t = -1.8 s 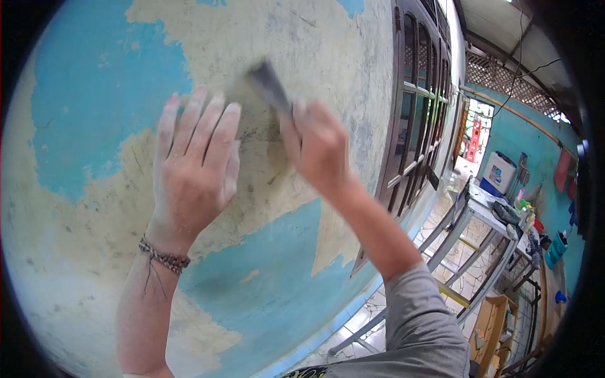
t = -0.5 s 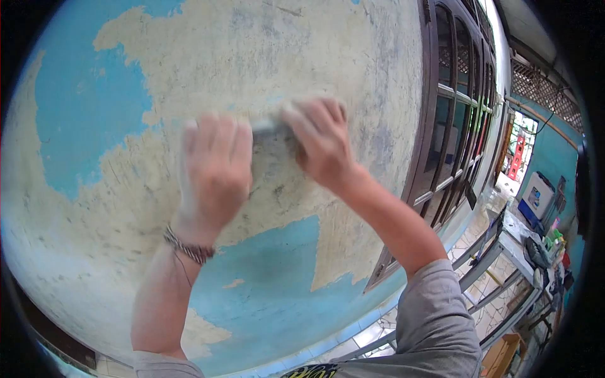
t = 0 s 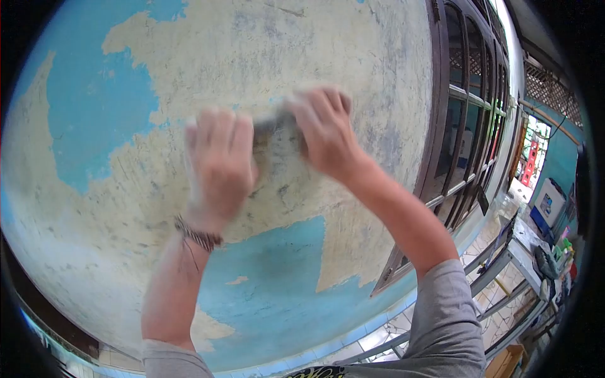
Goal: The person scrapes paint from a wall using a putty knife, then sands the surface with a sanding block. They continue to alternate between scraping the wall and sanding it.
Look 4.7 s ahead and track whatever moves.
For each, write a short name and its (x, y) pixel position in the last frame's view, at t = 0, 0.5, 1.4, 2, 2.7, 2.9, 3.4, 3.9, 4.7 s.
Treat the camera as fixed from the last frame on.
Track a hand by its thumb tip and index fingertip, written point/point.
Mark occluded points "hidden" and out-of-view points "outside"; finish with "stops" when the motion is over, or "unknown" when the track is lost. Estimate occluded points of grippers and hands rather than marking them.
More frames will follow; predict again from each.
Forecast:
gray sandpaper-wrapped sanding block: (268, 124) (278, 72) (316, 140) (287, 73) (249, 88) (252, 147) (277, 206) (345, 270) (286, 124)
left hand: (238, 140)/(245, 122) (249, 99)/(258, 81) (284, 154)/(298, 138) (259, 95)/(270, 78) (207, 109)/(220, 84) (220, 161)/(233, 145) (248, 209)/(252, 189) (295, 208)/(288, 148) (250, 168)/(250, 115)
right hand: (297, 119)/(285, 103) (305, 84)/(297, 65) (335, 140)/(331, 127) (314, 89)/(310, 70) (277, 95)/(272, 72) (276, 145)/(275, 132) (303, 215)/(296, 198) (343, 279)/(347, 274) (290, 152)/(300, 122)

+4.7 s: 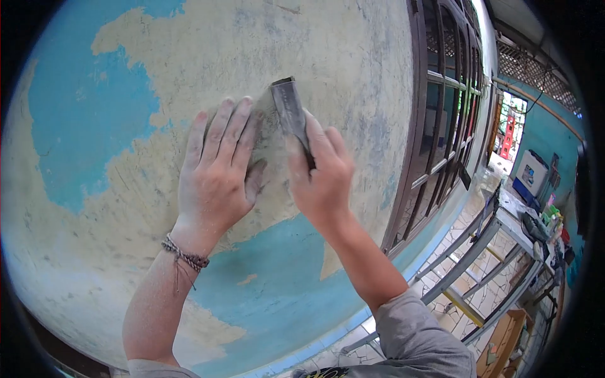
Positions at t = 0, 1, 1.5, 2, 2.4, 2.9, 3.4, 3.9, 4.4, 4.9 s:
gray sandpaper-wrapped sanding block: (292, 118) (274, 136) (247, 111) (246, 127) (240, 83) (239, 51) (261, 60) (288, 118) (269, 133) (326, 65)
left hand: (257, 163)/(255, 111) (245, 173)/(238, 124) (226, 170)/(226, 137) (211, 173)/(217, 145) (213, 177)/(215, 149) (217, 176)/(221, 142) (225, 166)/(223, 115) (237, 143)/(245, 96) (232, 146)/(238, 106) (249, 150)/(248, 100)
right hand: (297, 144)/(306, 115) (278, 156)/(283, 127) (255, 147)/(256, 115) (251, 153)/(253, 119) (243, 117)/(247, 83) (242, 86)/(248, 46) (260, 97)/(271, 62) (288, 139)/(295, 110) (273, 158)/(279, 127) (321, 98)/(328, 87)

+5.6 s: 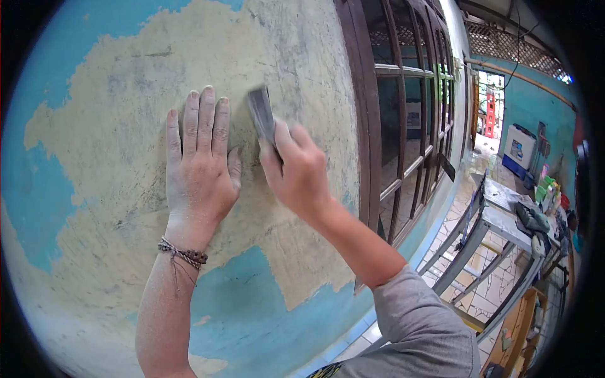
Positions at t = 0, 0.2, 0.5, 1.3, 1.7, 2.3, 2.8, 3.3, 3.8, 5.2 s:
gray sandpaper-wrapped sanding block: (264, 119) (262, 97) (254, 74) (291, 83) (298, 104) (297, 62) (364, 291) (387, 299) (386, 298) (347, 32)
left hand: (234, 151)/(222, 102) (241, 143)/(232, 95) (237, 142)/(229, 97) (249, 137)/(254, 96) (256, 138)/(263, 100) (251, 134)/(251, 94) (302, 217)/(291, 187) (298, 111)/(294, 72) (350, 106)/(345, 68) (247, 213)/(242, 170)
right hand: (268, 147)/(274, 123) (264, 127)/(271, 102) (259, 109)/(266, 85) (290, 111)/(296, 96) (299, 129)/(304, 113) (300, 92)/(304, 78) (365, 299)/(366, 288) (387, 308)/(389, 303) (385, 307)/(389, 304) (345, 45)/(350, 36)

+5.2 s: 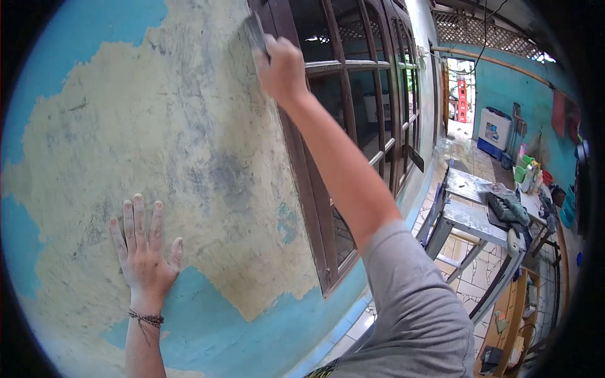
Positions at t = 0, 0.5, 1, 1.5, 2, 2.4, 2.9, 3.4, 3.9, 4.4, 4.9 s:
gray sandpaper-wrapped sanding block: (258, 37) (261, 120) (239, 129) (249, 126) (242, 106) (232, 41) (282, 204) (284, 199) (267, 119) (251, 57) (241, 96)
left hand: (172, 238)/(156, 201) (175, 231)/(160, 192) (198, 217)/(189, 183) (231, 139)/(233, 119) (227, 120)/(226, 103) (222, 48)/(226, 35) (271, 216)/(272, 197) (267, 192)/(278, 180) (252, 119)/(270, 92) (241, 67)/(251, 44) (241, 101)/(238, 77)
right hand: (256, 51)/(263, 41) (264, 136)/(270, 131) (260, 145)/(246, 128) (264, 134)/(254, 126) (259, 113)/(246, 107) (250, 45)/(239, 41) (292, 213)/(284, 207) (285, 211)/(285, 200) (268, 129)/(270, 116) (251, 70)/(248, 58) (241, 110)/(243, 103)

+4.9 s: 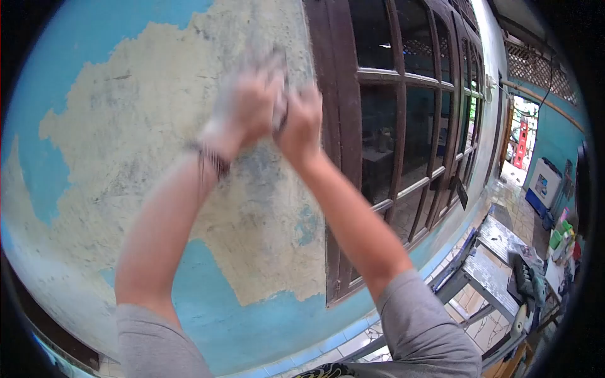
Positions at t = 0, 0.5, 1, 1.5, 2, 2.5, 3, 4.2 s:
gray sandpaper-wrapped sanding block: (280, 91) (268, 162) (243, 170) (294, 82) (311, 20) (311, 253) (315, 213) (286, 170)
left hand: (277, 96)/(279, 71) (267, 186)/(268, 149) (248, 196)/(247, 162) (298, 102)/(295, 67) (306, 32)/(305, 21) (309, 275)/(315, 250) (284, 139)/(293, 106) (236, 205)/(230, 173)
right hand: (278, 105)/(281, 98) (269, 185)/(272, 172) (249, 194)/(250, 180) (294, 110)/(297, 96) (300, 37)/(306, 23) (308, 269)/(311, 262) (310, 226)/(316, 219) (282, 190)/(285, 181)

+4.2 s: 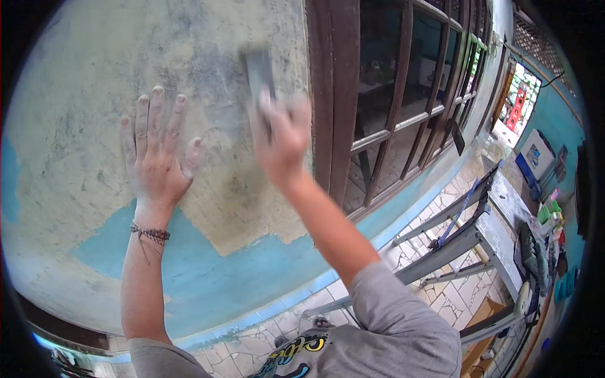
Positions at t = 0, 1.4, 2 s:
gray sandpaper-wrapped sanding block: (260, 85) (280, 209) (353, 277)
right hand: (255, 112)/(260, 99) (276, 221)/(285, 212) (352, 284)/(354, 280)

